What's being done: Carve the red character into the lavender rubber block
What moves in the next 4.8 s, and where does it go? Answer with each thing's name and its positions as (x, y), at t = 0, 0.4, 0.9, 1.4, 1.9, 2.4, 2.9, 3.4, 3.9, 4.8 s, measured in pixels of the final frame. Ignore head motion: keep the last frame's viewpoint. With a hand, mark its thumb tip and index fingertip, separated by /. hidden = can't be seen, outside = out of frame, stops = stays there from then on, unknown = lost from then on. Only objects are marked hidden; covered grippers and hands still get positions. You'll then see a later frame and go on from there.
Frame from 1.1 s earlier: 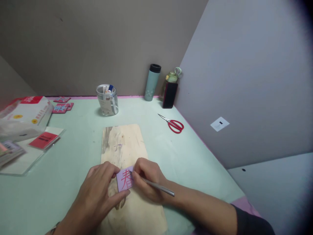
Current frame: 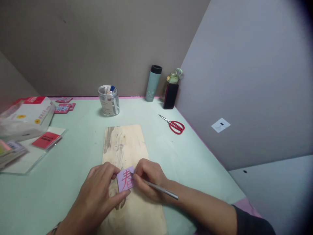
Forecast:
silver craft knife: (155, 185) (153, 188) (154, 188) (153, 190) (151, 191) (154, 185) (155, 176) (152, 163) (146, 168) (146, 174)
left hand: (126, 187)/(118, 179) (126, 188)/(118, 179) (125, 188)/(117, 180) (126, 188)/(118, 180) (125, 188)/(118, 180) (124, 189)/(118, 180) (124, 189)/(118, 178) (125, 189)/(119, 178) (127, 184)/(127, 175) (125, 184)/(131, 183)
right hand: (136, 176)/(142, 180) (135, 175)/(140, 182) (136, 174)/(140, 182) (136, 176)/(140, 185) (135, 171)/(137, 181) (136, 176)/(143, 182) (136, 172)/(143, 175) (134, 172)/(136, 168) (129, 180)/(135, 174) (128, 185)/(135, 180)

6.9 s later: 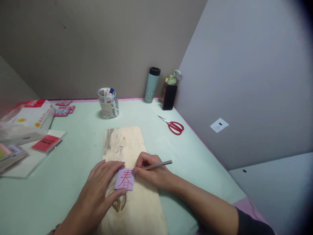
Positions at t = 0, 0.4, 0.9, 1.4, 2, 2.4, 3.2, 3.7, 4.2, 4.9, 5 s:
lavender rubber block with red character: (125, 180) (125, 179) (125, 179) (126, 179) (127, 179) (128, 183) (132, 181) (128, 179) (127, 175) (126, 171) (126, 171)
silver craft knife: (152, 167) (153, 168) (153, 169) (152, 171) (151, 171) (150, 171) (149, 173) (148, 175) (143, 169) (146, 175) (146, 175)
left hand: (126, 186)/(123, 165) (125, 186)/(123, 165) (125, 185)/(122, 165) (128, 186)/(122, 168) (130, 189)/(123, 170) (125, 190)/(125, 164) (125, 187)/(125, 166) (128, 188)/(129, 165) (127, 184)/(123, 168) (123, 181)/(120, 166) (122, 181)/(120, 166)
right hand: (134, 171)/(141, 171) (134, 171)/(142, 172) (135, 173)/(142, 172) (134, 172)/(141, 174) (132, 172)/(140, 174) (131, 174)/(139, 175) (130, 177)/(138, 177) (127, 182)/(135, 181) (129, 180)/(131, 181) (130, 178)/(136, 181) (130, 178)/(136, 181)

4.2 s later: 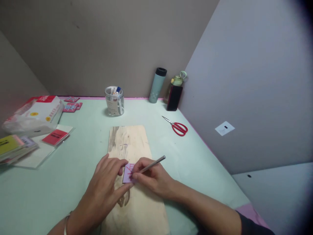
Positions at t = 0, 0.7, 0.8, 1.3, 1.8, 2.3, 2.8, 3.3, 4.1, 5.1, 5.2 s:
lavender rubber block with red character: (131, 173) (130, 169) (130, 168) (130, 168) (129, 168) (129, 168) (129, 168) (130, 167) (128, 173) (124, 170) (124, 170)
silver craft knife: (148, 167) (150, 173) (151, 174) (151, 174) (152, 173) (154, 170) (154, 173) (153, 174) (152, 166) (152, 179) (151, 179)
left hand: (131, 181)/(128, 166) (127, 178)/(124, 164) (126, 178)/(124, 164) (125, 177)/(123, 164) (127, 178)/(120, 168) (127, 178)/(120, 168) (127, 177)/(120, 168) (127, 178)/(120, 169) (130, 182)/(117, 176) (126, 177)/(123, 164) (126, 177)/(123, 163)
right hand: (133, 177)/(135, 178) (134, 175)/(140, 178) (134, 175)/(140, 178) (136, 176)/(143, 178) (136, 175)/(143, 178) (138, 171)/(144, 175) (137, 174)/(145, 177) (137, 174)/(143, 177) (135, 169)/(140, 169) (135, 175)/(141, 180) (135, 174)/(141, 179)

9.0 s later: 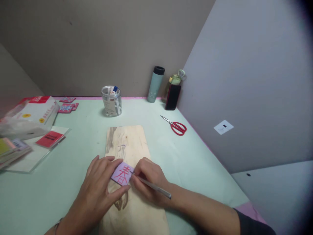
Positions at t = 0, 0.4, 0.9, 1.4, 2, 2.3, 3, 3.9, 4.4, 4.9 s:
silver craft knife: (151, 185) (151, 185) (151, 184) (151, 185) (152, 179) (152, 180) (152, 176) (152, 174) (151, 170) (152, 169)
right hand: (134, 176)/(139, 182) (134, 178)/(138, 182) (134, 178)/(139, 182) (134, 177)/(139, 182) (137, 172)/(141, 177) (136, 174)/(141, 179) (137, 173)/(141, 177) (135, 172)/(141, 176) stops

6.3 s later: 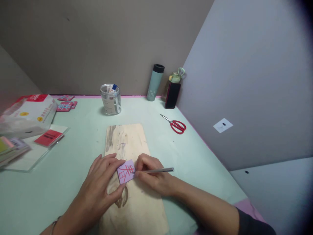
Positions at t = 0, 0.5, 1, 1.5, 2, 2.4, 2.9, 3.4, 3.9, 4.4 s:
silver craft knife: (153, 171) (153, 170) (154, 172) (155, 172) (154, 174) (155, 183) (157, 179) (155, 183) (154, 190) (154, 171)
right hand: (137, 173)/(144, 174) (137, 174)/(144, 173) (137, 177)/(143, 177) (137, 176)/(145, 176) (137, 176)/(145, 177) (139, 178)/(144, 182) (140, 171)/(146, 176) (137, 179)/(144, 183) (140, 176)/(141, 186) (136, 174)/(143, 175)

